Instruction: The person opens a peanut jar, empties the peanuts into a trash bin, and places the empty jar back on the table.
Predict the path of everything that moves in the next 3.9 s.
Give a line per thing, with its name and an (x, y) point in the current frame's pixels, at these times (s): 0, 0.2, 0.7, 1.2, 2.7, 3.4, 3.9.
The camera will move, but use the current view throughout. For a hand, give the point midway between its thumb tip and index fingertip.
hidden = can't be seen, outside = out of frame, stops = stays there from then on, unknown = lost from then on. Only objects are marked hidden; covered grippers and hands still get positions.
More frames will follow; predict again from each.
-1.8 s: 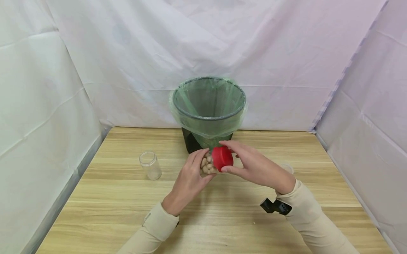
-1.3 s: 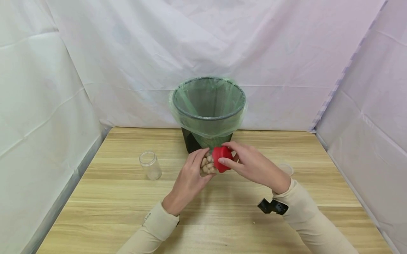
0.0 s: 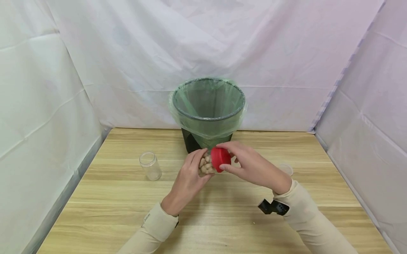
clear plastic peanut jar: (207, 163) (207, 163) (206, 159) (202, 156) (200, 156) (195, 149) (180, 119)
red jar lid: (221, 159) (221, 158) (229, 151) (253, 139) (279, 154) stops
left hand: (210, 163) (209, 163) (207, 160) (200, 157) (199, 157) (193, 150) (178, 121)
right hand: (219, 158) (220, 159) (228, 152) (253, 138) (280, 151) (282, 138) (274, 103)

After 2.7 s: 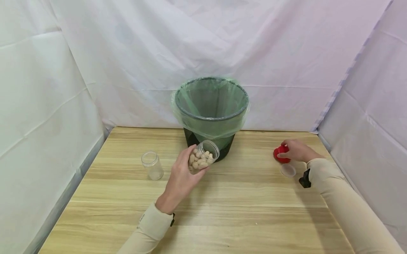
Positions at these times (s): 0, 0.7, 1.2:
clear plastic peanut jar: (203, 157) (197, 149) (183, 119)
left hand: (201, 158) (196, 151) (181, 121)
right hand: (282, 151) (285, 138) (278, 103)

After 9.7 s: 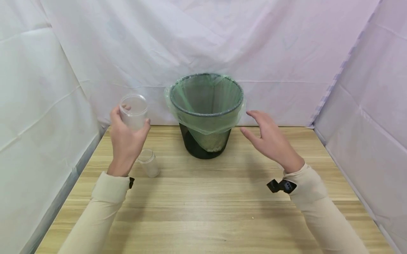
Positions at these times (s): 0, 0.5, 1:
clear plastic peanut jar: (134, 114) (119, 140) (126, 161)
left hand: (135, 113) (119, 139) (124, 161)
right hand: (245, 120) (244, 141) (243, 149)

